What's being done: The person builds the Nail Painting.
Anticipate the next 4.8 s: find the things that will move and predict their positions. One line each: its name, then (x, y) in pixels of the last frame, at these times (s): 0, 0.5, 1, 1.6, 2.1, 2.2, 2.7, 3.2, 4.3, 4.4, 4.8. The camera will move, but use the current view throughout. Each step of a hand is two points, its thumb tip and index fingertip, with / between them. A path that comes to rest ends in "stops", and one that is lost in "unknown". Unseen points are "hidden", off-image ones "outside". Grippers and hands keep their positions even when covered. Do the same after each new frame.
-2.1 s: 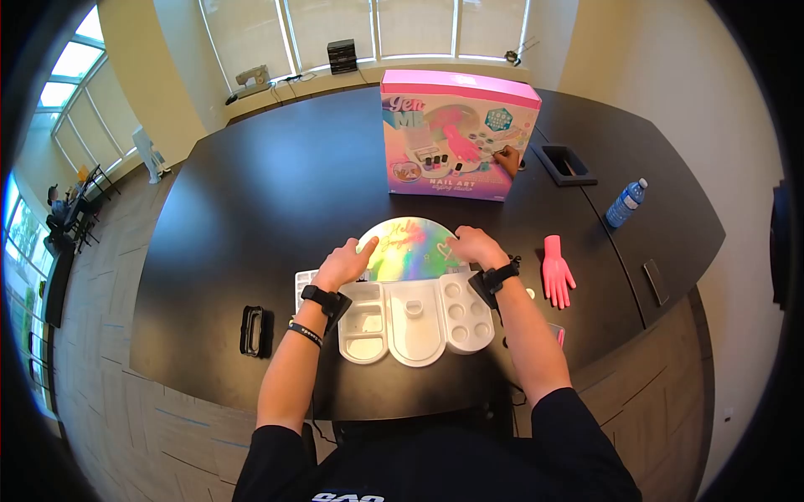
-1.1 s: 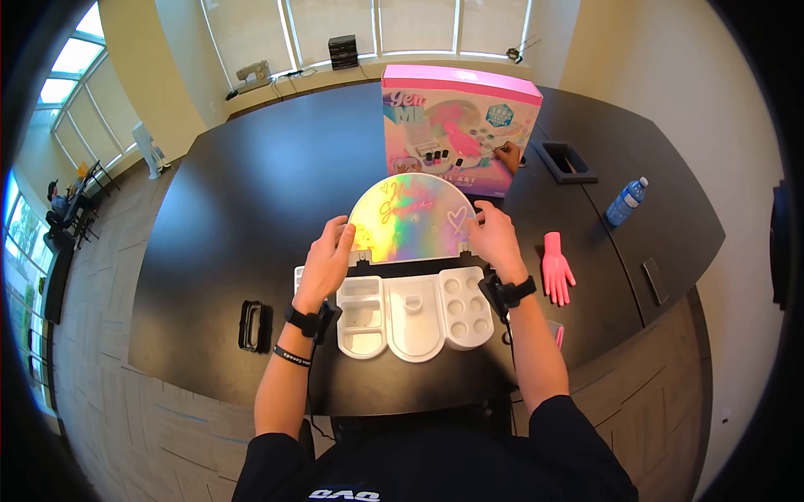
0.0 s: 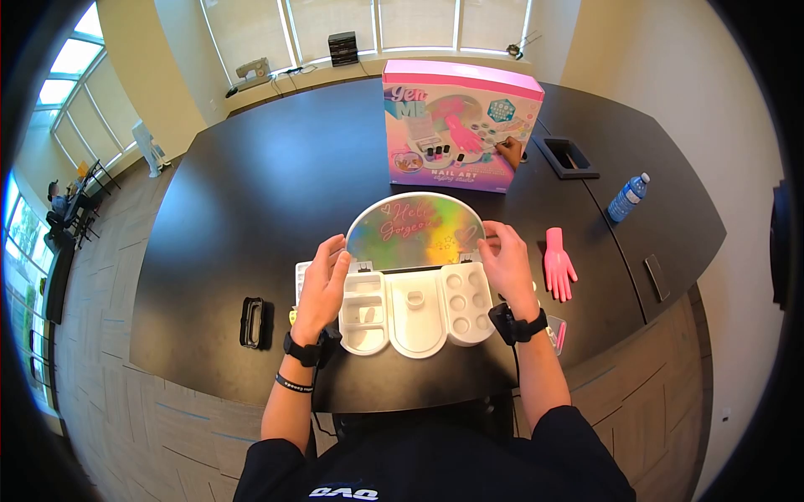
holographic semicircular lid: (415, 233) (413, 240) (411, 245) stops
pink practice hand: (558, 265) (558, 265) (558, 265) (558, 265) (558, 265) (558, 265) (558, 265) (558, 265) (557, 259) (558, 258) (564, 248)
left hand: (346, 250)/(341, 233) (347, 256)/(342, 240) (346, 261)/(340, 245) (348, 269)/(343, 253) (350, 273)/(345, 255) (351, 274)/(344, 255) (352, 279)/(340, 254) (345, 299)/(339, 272) (358, 321)/(357, 297) (361, 321)/(359, 297) (371, 321)/(370, 295)
right hand: (479, 238)/(482, 222) (477, 244)/(481, 230) (475, 248)/(479, 235) (475, 254)/(478, 242) (475, 254)/(478, 245) (475, 254)/(478, 245) (483, 252)/(488, 240) (535, 246)/(539, 237) (544, 277)/(563, 247) (546, 277)/(564, 247) (552, 268)/(574, 232)

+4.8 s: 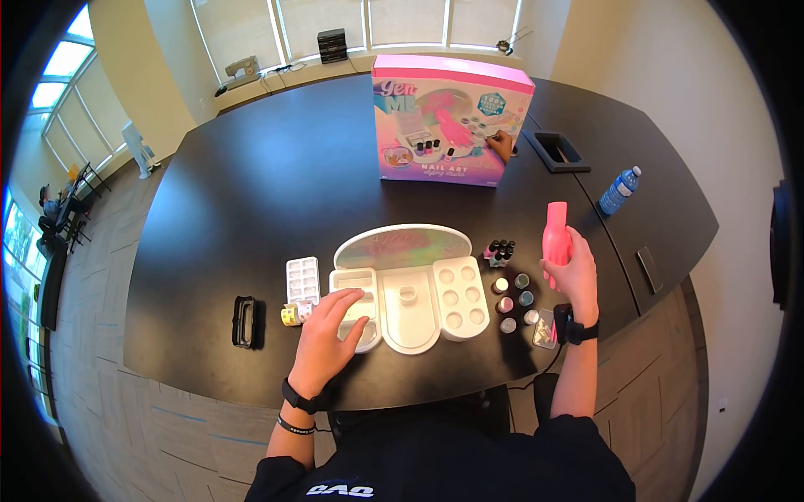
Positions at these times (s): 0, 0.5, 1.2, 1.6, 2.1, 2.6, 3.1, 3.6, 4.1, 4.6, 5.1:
pink practice hand: (557, 241) (489, 260) (429, 290) (419, 296) (411, 298) (409, 301) stops
left hand: (364, 318)/(361, 291) (404, 326)/(399, 284) (421, 338)/(417, 286) (407, 338)/(404, 288) (396, 337)/(395, 290) (395, 338)/(395, 292) (392, 338)/(393, 294) (391, 339)/(392, 294) (367, 328)/(366, 288) (318, 305)/(310, 271) (319, 307)/(312, 275)
right hand: (544, 262)/(566, 225) (479, 286)/(504, 235) (414, 318)/(436, 264) (412, 314)/(427, 272) (417, 308)/(423, 277) (418, 309)/(422, 285) (418, 308)/(419, 286) (418, 310)/(420, 288) (425, 309)/(425, 285) (414, 319)/(412, 289) (407, 311)/(409, 276)

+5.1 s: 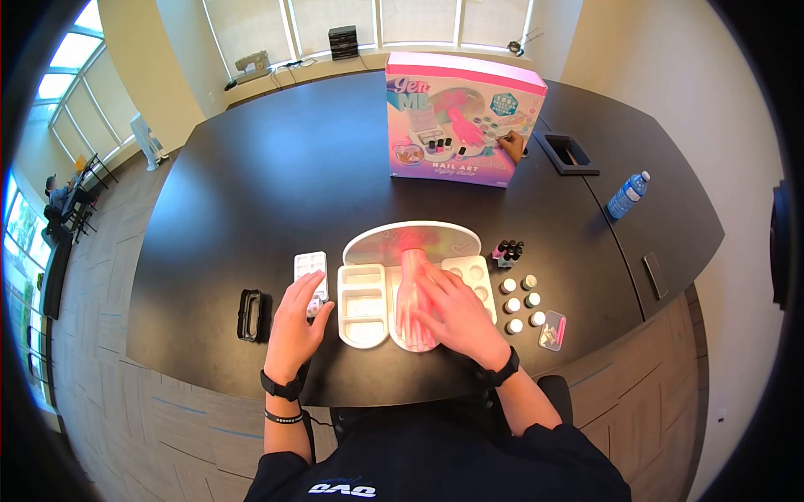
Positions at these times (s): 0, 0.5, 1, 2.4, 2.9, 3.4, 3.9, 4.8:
white compartment case of nails: (310, 267) (310, 267) (310, 267) (314, 268) (310, 259) (304, 247) (321, 252) (357, 259)
left hand: (327, 302)/(320, 270) (330, 303)/(324, 272) (325, 304)/(317, 272) (328, 281)/(306, 250) (322, 274)/(296, 233) (320, 259)/(284, 216) (342, 264)/(304, 215) (376, 267)/(339, 231)
right hand: (415, 309)/(418, 273) (411, 313)/(416, 274) (410, 312)/(416, 277) (461, 318)/(466, 282) (436, 325)/(438, 289) (405, 329)/(407, 295) (410, 328)/(409, 294) (423, 322)/(421, 302)

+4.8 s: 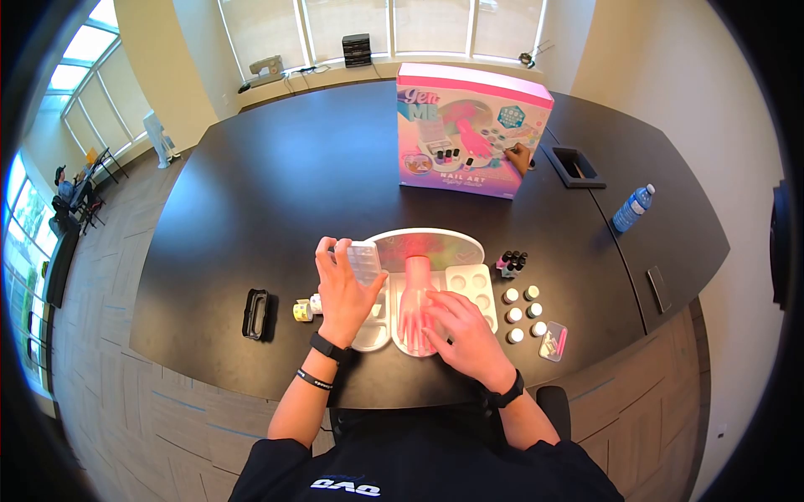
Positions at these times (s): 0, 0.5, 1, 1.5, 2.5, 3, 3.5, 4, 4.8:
yellow sticker roll: (303, 311) (303, 311) (303, 311) (303, 311) (303, 310) (298, 306) (320, 295) (350, 307) (357, 307)
left hand: (381, 273)/(347, 236) (381, 274)/(351, 238) (378, 278)/(352, 241) (360, 280)/(327, 243) (304, 319)/(306, 291) (300, 311)/(300, 294) (320, 302)/(321, 280) (350, 314)/(357, 295) (355, 314)/(362, 297)
right hand: (425, 328)/(424, 307) (428, 331)/(424, 309) (429, 332)/(428, 312) (428, 332)/(426, 312) (501, 326)/(504, 308) (506, 326)/(509, 310) stops

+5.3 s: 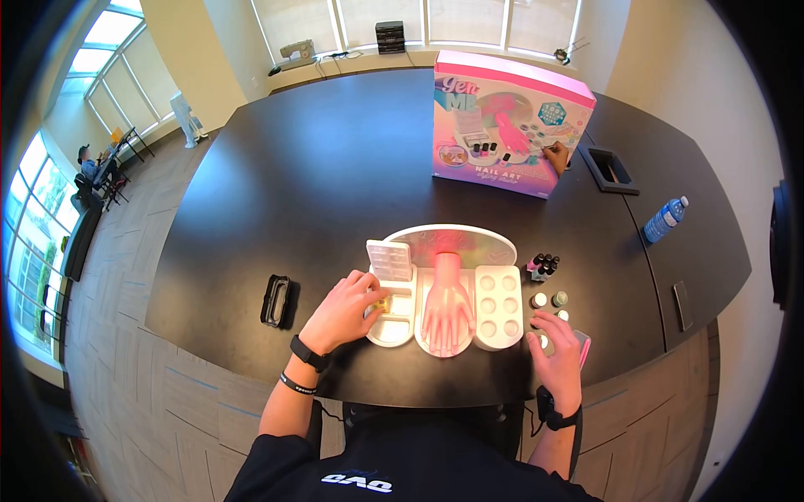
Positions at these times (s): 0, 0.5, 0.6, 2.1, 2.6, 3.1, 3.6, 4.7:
white patterned sticker roll: (343, 297) (343, 297) (343, 297) (370, 288) (400, 299) (400, 302) stops
left hand: (378, 308)/(387, 292) (367, 306)/(377, 282) (353, 306)/(364, 277) (368, 297)/(373, 274) (394, 307)/(397, 291) (395, 309)/(401, 293) (394, 310)/(402, 291) (390, 304)/(396, 294)

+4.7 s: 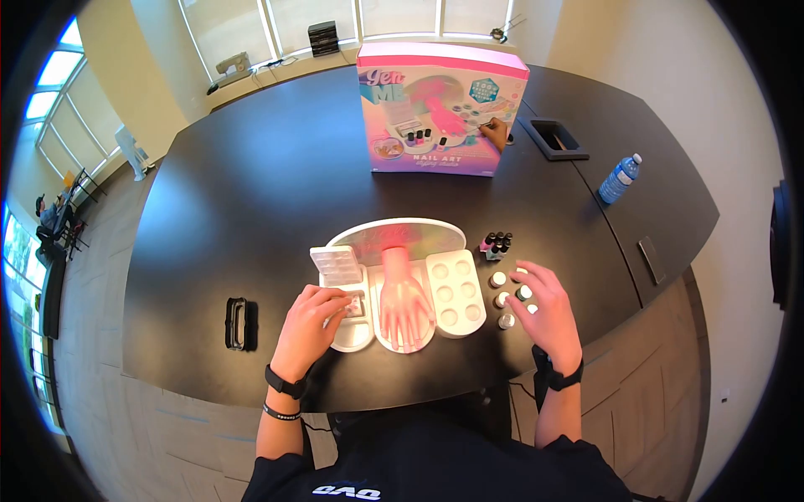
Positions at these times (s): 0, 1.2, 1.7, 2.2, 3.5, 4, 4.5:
left hand: (344, 309)/(348, 298) (334, 314)/(332, 302) unknown
right hand: (511, 295)/(514, 272) (497, 259)/(485, 229) (495, 257)/(485, 233) (493, 260)/(487, 240) (489, 261)/(486, 242) (492, 256)/(491, 234) (497, 249)/(497, 228)

